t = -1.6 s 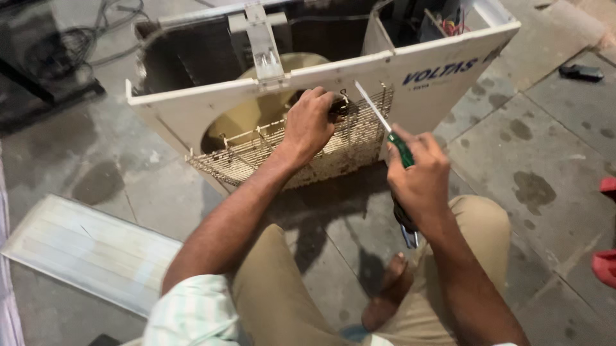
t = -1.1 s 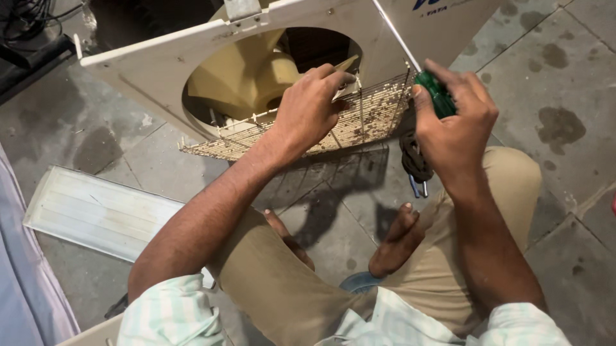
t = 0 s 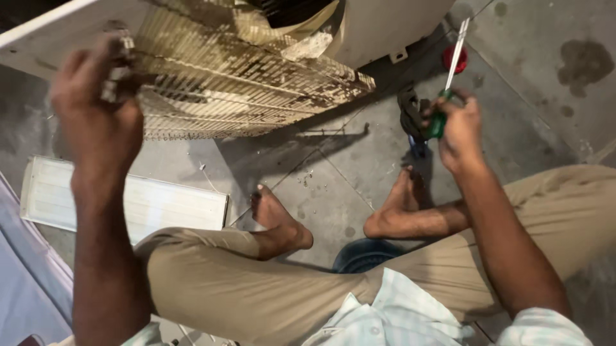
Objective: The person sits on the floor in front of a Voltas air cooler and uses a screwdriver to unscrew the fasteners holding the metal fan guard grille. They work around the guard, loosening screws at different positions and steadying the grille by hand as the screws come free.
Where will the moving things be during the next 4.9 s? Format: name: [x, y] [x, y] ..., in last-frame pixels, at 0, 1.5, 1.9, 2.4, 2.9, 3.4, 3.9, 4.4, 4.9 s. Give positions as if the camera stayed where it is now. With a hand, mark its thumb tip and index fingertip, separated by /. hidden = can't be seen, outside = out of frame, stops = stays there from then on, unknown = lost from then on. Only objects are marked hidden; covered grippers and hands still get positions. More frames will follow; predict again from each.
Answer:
green-handled screwdriver: [447, 91] [381, 98] [437, 102] [404, 3] outside outside [378, 38] [376, 24] [381, 24]
wire fan guard grille: [236, 82] [212, 81] [254, 75] [296, 77] [295, 77] [305, 74] [297, 72] [291, 69] [289, 74]
left hand: [120, 89]/[122, 43] [101, 101]/[83, 59] [209, 63]/[191, 14] [302, 32]/outside [328, 24]/outside [328, 6]/outside outside outside [275, 0]/outside
right hand: [441, 103]/[449, 89] [373, 97]/[378, 91] [433, 120]/[448, 110] [381, 42]/[385, 28] outside outside [373, 62]/[374, 11] [388, 43]/[383, 14] [393, 40]/[391, 11]

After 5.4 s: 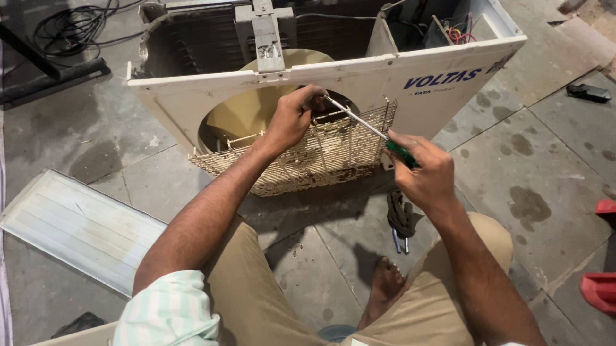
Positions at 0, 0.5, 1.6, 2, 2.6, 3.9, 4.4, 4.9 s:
green-handled screwdriver: [384, 138] [384, 139] [377, 141] [368, 163] [366, 160] [390, 152] [376, 149] [380, 148]
wire fan guard grille: [304, 157] [305, 157] [300, 157] [302, 155] [302, 156] [293, 150] [285, 145] [289, 141]
small metal screw: [324, 96] [325, 97] [329, 108] [331, 113] [333, 111] [358, 94] [342, 93] [344, 88]
left hand: [311, 105]/[325, 94] [312, 107]/[325, 95] [312, 116]/[329, 99] [313, 119]/[330, 105] [313, 118]/[336, 101] [318, 123]/[311, 101] [309, 122]/[299, 100] [315, 117]/[296, 98]
right hand: [392, 150]/[392, 132] [392, 151]/[392, 133] [391, 162]/[384, 144] [376, 174]/[369, 162] [372, 172]/[367, 159] [394, 164]/[391, 149] [384, 156]/[376, 144] [391, 155]/[382, 144]

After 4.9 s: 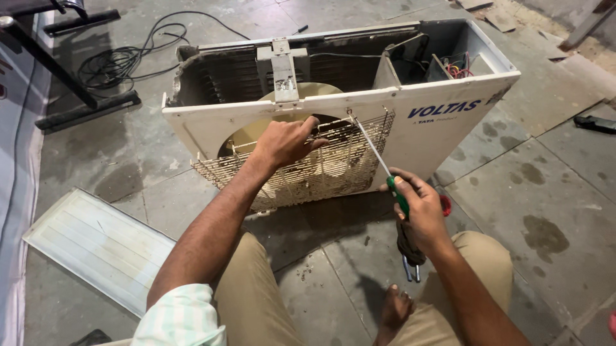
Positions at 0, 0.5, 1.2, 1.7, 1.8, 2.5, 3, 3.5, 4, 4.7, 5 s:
green-handled screwdriver: [388, 174] [387, 173] [379, 170] [374, 169] [373, 169] [375, 166] [364, 165] [363, 163] [360, 159] stops
left hand: [325, 144]/[308, 126] [330, 146]/[313, 129] [328, 150]/[315, 129] [327, 144]/[315, 126] [327, 144]/[314, 126] [330, 140]/[315, 124] [325, 139]/[311, 122] [325, 134]/[312, 118] stops
right hand: [399, 181]/[390, 170] [396, 180]/[388, 169] [389, 176]/[380, 167] [378, 175]/[376, 166] [379, 175]/[376, 167] [376, 175]/[378, 172] [369, 167]/[366, 173] [369, 165]/[367, 174] [368, 158]/[361, 173] [371, 162]/[362, 170] [363, 162]/[359, 171]

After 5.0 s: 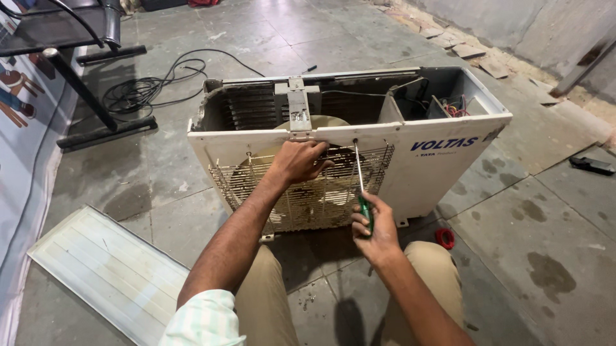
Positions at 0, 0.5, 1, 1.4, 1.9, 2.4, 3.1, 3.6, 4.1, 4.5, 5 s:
green-handled screwdriver: [362, 190] [360, 191] [362, 188] [363, 187] [365, 190] [363, 190] [366, 191] [365, 190] [368, 190] [369, 185] [372, 182]
left hand: [332, 163]/[321, 148] [332, 162]/[320, 148] [333, 160]/[322, 146] [331, 161]/[322, 146] [330, 162]/[322, 147] [333, 163]/[323, 147] [332, 164]/[319, 144] [348, 188]/[366, 168] [350, 177]/[363, 167] [350, 170]/[360, 163] [354, 169]/[360, 163]
right hand: [367, 191]/[363, 200] [364, 192]/[361, 198] [363, 190]/[362, 197] [370, 186]/[363, 193] [371, 187]/[365, 194] [366, 187]/[364, 198] [376, 190]/[363, 196] [377, 188]/[367, 197] [375, 187]/[370, 195] [375, 190]/[369, 188] [377, 188]/[375, 190]

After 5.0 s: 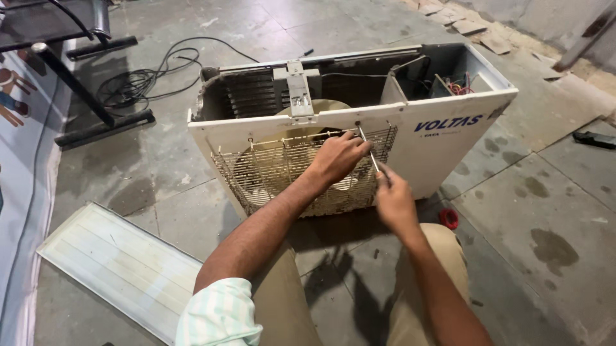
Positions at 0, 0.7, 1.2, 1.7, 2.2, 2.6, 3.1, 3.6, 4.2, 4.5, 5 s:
green-handled screwdriver: [375, 166] [379, 169] [374, 164] [374, 163] [372, 164] [350, 197] [341, 225] [360, 231] [356, 229] [348, 225] [341, 226]
small metal screw: hidden hidden hidden hidden hidden hidden hidden hidden hidden [317, 202] [304, 180]
left hand: [356, 153]/[363, 148] [358, 152]/[365, 145] [361, 150]/[368, 143] [351, 131]/[344, 96] [347, 136]/[341, 106] [330, 137]/[327, 101] [267, 289]/[264, 276] [319, 288]/[314, 278] [323, 256]/[325, 249] [326, 209]/[329, 210] [294, 180]/[304, 181]
right hand: [381, 172]/[378, 174] [388, 167]/[377, 171] [374, 167]/[365, 166] [373, 169]/[374, 158] [380, 162]/[366, 159] [357, 199]/[349, 193] [344, 229]/[335, 221] [363, 235]/[352, 228] [357, 236]/[352, 228] [356, 233]/[346, 219] [348, 236]/[342, 220]

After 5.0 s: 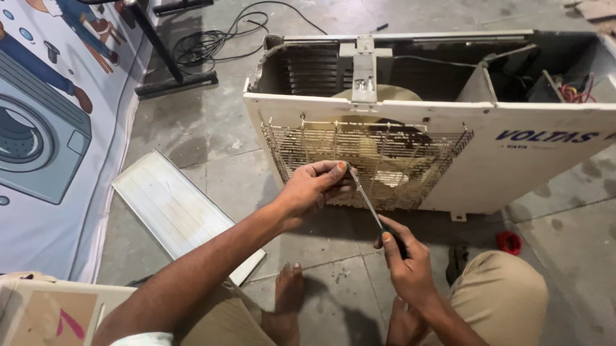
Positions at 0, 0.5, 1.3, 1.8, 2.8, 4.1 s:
green-handled screwdriver: [379, 224] [377, 222] [374, 224] [370, 231] [373, 236] [345, 220]
wire fan guard grille: [362, 163] [362, 163] [362, 163] [362, 163] [372, 177] [376, 185]
small metal screw: [349, 168] [339, 164] [329, 171] [331, 175] [330, 180] [317, 156]
left hand: [339, 166]/[350, 169] [330, 161]/[343, 158] [322, 167]/[333, 169] [327, 170]/[338, 174] [307, 131]/[288, 131] [304, 150]/[310, 127]
right hand: [385, 236]/[381, 217] [381, 235]/[379, 217] [379, 235]/[375, 216] [378, 240]/[368, 224] [380, 250]/[374, 231] [351, 234]/[347, 213]

